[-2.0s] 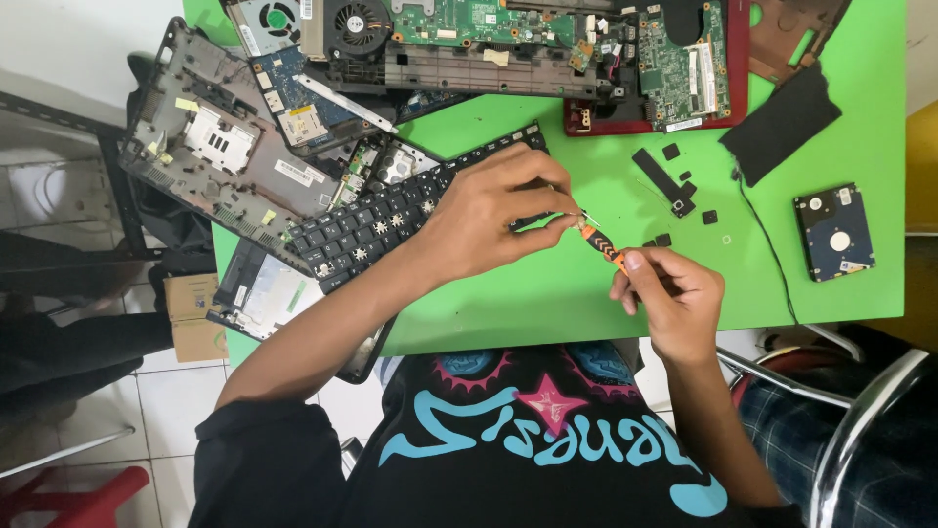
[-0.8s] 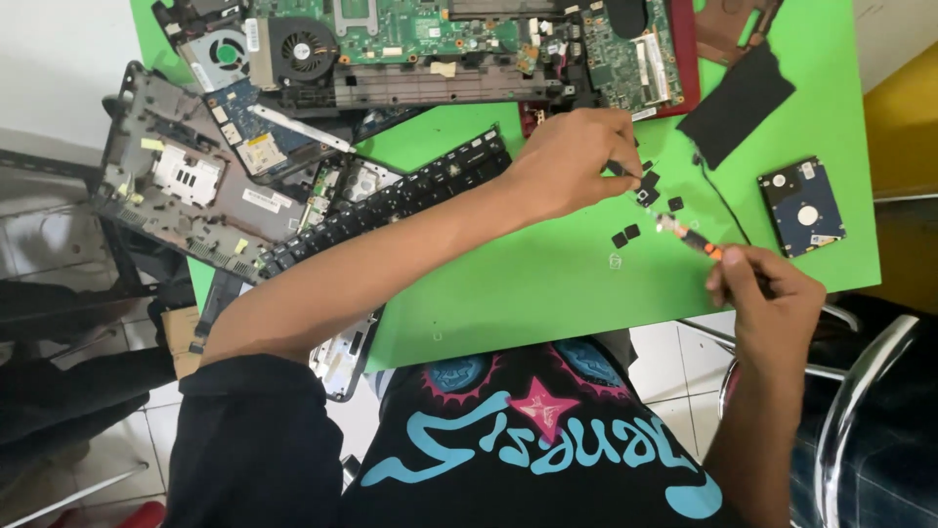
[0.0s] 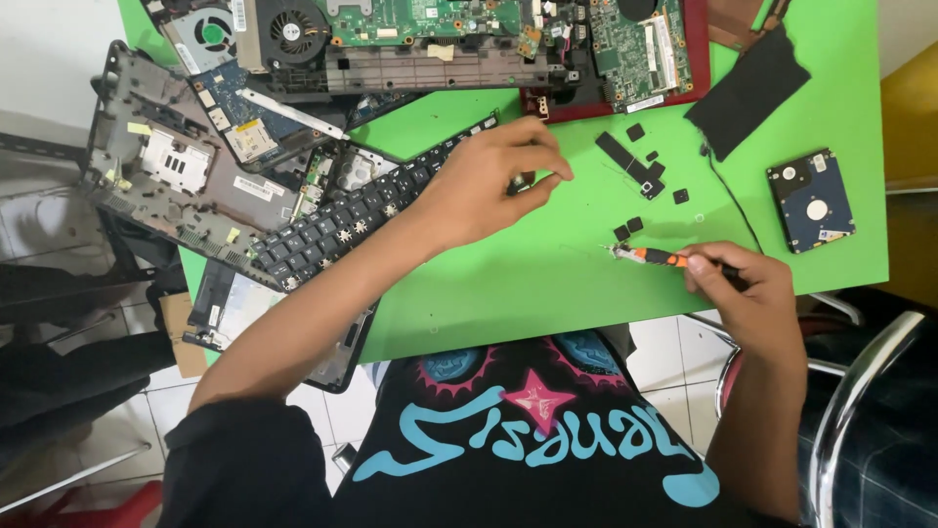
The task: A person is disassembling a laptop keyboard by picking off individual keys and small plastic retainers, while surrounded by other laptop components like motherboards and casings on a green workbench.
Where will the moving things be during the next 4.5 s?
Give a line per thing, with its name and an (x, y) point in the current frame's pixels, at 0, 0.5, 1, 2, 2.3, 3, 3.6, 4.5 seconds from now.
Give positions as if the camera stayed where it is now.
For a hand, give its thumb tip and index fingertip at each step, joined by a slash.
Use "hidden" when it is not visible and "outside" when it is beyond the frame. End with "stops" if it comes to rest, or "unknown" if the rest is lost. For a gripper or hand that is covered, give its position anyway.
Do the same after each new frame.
orange and black screwdriver: (668, 258) (619, 260) (631, 255) (672, 227) (706, 213) (717, 199) (691, 217) (650, 198)
left hand: (555, 181)/(571, 179) (535, 186)/(550, 185) (535, 198)/(552, 198) (598, 211)/(602, 207) (619, 207)/(617, 208) (621, 263)/(602, 241) (626, 181)/(620, 175) (419, 271)/(366, 156)
right hand: (693, 265)/(677, 261) (647, 267)/(636, 255) (662, 257)/(648, 250) (700, 227)/(684, 229) (730, 215)/(714, 218) (738, 208)/(722, 213) (712, 232)/(705, 222) (680, 207)/(677, 196)

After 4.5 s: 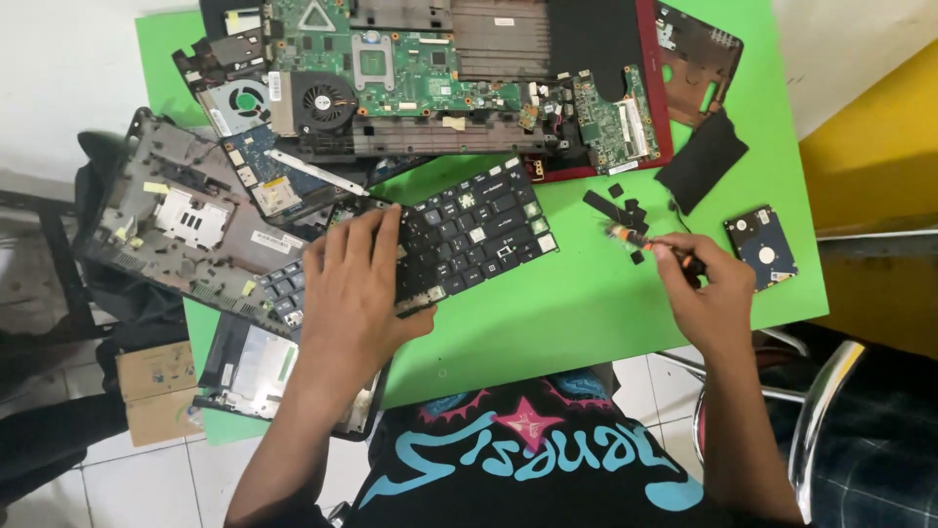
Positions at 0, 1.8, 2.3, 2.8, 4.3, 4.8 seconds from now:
orange and black screwdriver: (651, 246) (490, 343) (490, 343) (490, 343) (581, 301) (643, 283)
black laptop keyboard: (413, 252) (391, 202) (422, 202) (417, 213) (399, 248) (453, 255)
left hand: (434, 315)/(392, 211) (382, 299)/(332, 162) (380, 283)/(315, 227) (400, 299)/(361, 202) (420, 319)/(402, 207) (455, 316)/(494, 230)
right hand: (662, 253)/(657, 244) (457, 277)/(458, 262) (445, 370)/(448, 365) (430, 390)/(432, 380) (582, 303)/(580, 289) (645, 295)/(649, 279)

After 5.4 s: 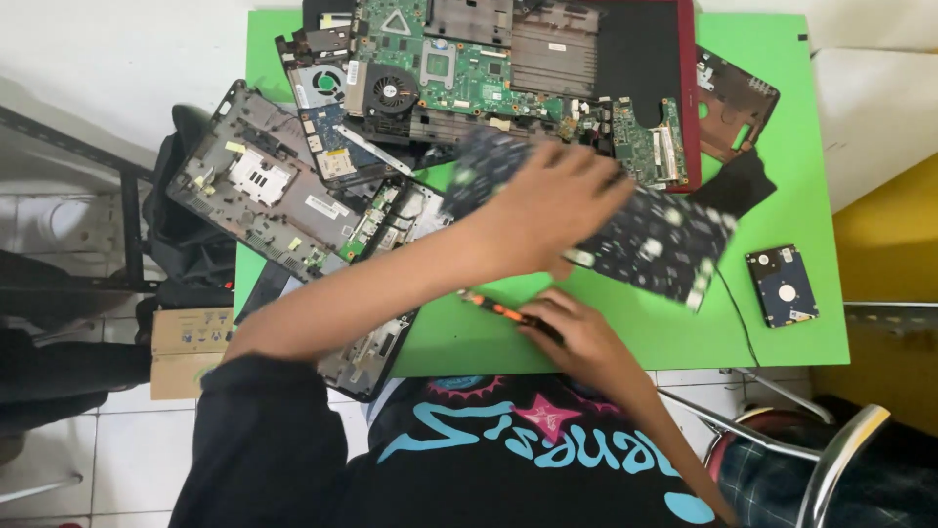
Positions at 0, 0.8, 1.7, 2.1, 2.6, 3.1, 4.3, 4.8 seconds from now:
orange and black screwdriver: (509, 312) (495, 295) (529, 202) (531, 205) (530, 203) (505, 198) (520, 201) (520, 201)
black laptop keyboard: (586, 213) (673, 205) stops
left hand: (548, 270)/(625, 183) (637, 197)/(716, 197) (365, 179)/(374, 170) (342, 176)/(350, 160) (343, 170)/(357, 155) (394, 183)/(399, 172) (445, 210)/(454, 194) (443, 215)/(453, 197)
right hand: (522, 330)/(514, 315) (508, 308)/(503, 293) (534, 220)/(543, 207) (534, 219)/(541, 208) (534, 219)/(541, 204) (508, 226)/(499, 203) (447, 241)/(450, 232) (443, 239)/(444, 234)

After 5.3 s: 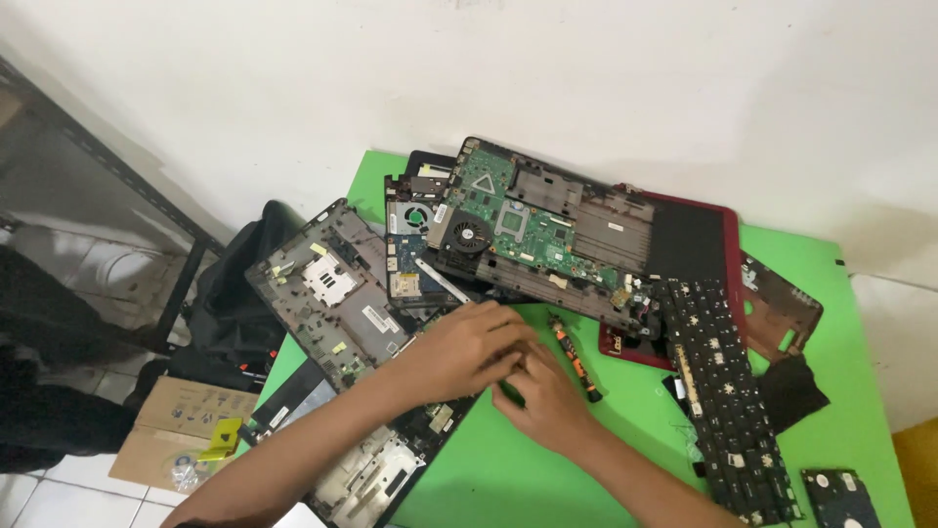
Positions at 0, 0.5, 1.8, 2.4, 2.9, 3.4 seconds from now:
left hand: (521, 359)/(534, 341) (544, 362)/(559, 341) (539, 366)/(549, 359) stops

